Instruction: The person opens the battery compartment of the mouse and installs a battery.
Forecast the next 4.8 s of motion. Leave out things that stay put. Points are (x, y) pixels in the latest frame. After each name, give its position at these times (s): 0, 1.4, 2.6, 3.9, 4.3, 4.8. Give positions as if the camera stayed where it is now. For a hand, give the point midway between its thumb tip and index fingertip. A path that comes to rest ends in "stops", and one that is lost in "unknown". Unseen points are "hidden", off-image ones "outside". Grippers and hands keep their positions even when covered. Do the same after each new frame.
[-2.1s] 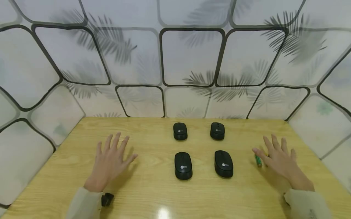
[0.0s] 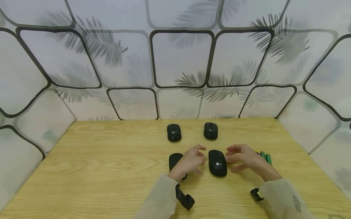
black wireless mouse: (218, 163) (213, 158) (200, 161) (189, 168) (190, 166) (189, 160)
left hand: (206, 153) (206, 153) (193, 154) (183, 161) (181, 161) (184, 164)
right hand: (227, 153) (218, 153) (205, 154) (195, 160) (196, 158) (194, 162)

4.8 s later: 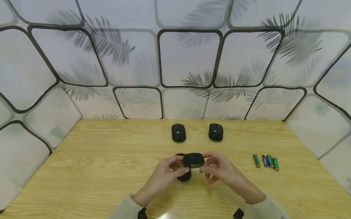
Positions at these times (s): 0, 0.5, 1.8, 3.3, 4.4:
black wireless mouse: (194, 161) (195, 171) (195, 177) (195, 176) (190, 173)
black battery cover: hidden (196, 158) (197, 163) (207, 149) (220, 155)
right hand: (199, 163) (198, 157) (194, 164) (207, 148) (219, 153)

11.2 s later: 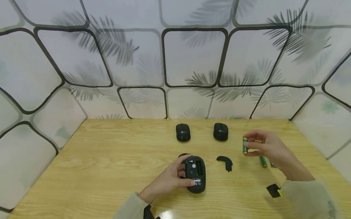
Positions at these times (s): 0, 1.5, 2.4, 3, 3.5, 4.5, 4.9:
green AA battery: (245, 145) (216, 155) (207, 158) (201, 163) (199, 167) stops
right hand: (242, 140) (214, 150) (206, 152) (202, 155) (200, 157) (196, 163) (196, 163)

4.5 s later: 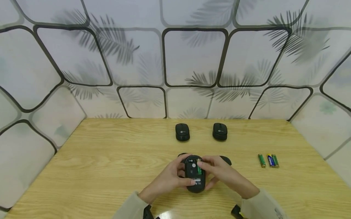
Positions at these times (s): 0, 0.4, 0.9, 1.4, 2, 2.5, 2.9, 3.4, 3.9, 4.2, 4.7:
black wireless mouse: (195, 174) (196, 174) (196, 174) (197, 175) (196, 175) (196, 174) (207, 163) (212, 157) (218, 158) (223, 159) (222, 159)
green AA battery: (199, 167) (199, 167) (200, 169) (201, 169) (200, 169) (200, 168) (210, 159) (215, 152) (221, 154) (226, 155) (224, 155)
left hand: (194, 166) (194, 166) (195, 167) (195, 168) (195, 167) (195, 166) (204, 156) (207, 150) (213, 154) (219, 156) (218, 156)
right hand: (195, 163) (195, 162) (196, 164) (196, 165) (196, 162) (196, 163) (205, 155) (212, 149) (219, 152) (225, 153) (224, 154)

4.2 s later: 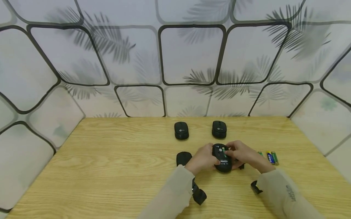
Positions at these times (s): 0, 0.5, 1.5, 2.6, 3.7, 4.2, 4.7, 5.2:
black wireless mouse: (185, 164) (185, 164) (185, 164) (185, 164) (185, 164) (185, 165) (186, 161) (186, 156)
left hand: (218, 154) (217, 155) (197, 149) (178, 155) (177, 159) (179, 159) (180, 156) (180, 149)
right hand: (224, 151) (223, 152) (223, 143) (199, 151) (191, 159) (190, 160) (191, 156) (192, 149)

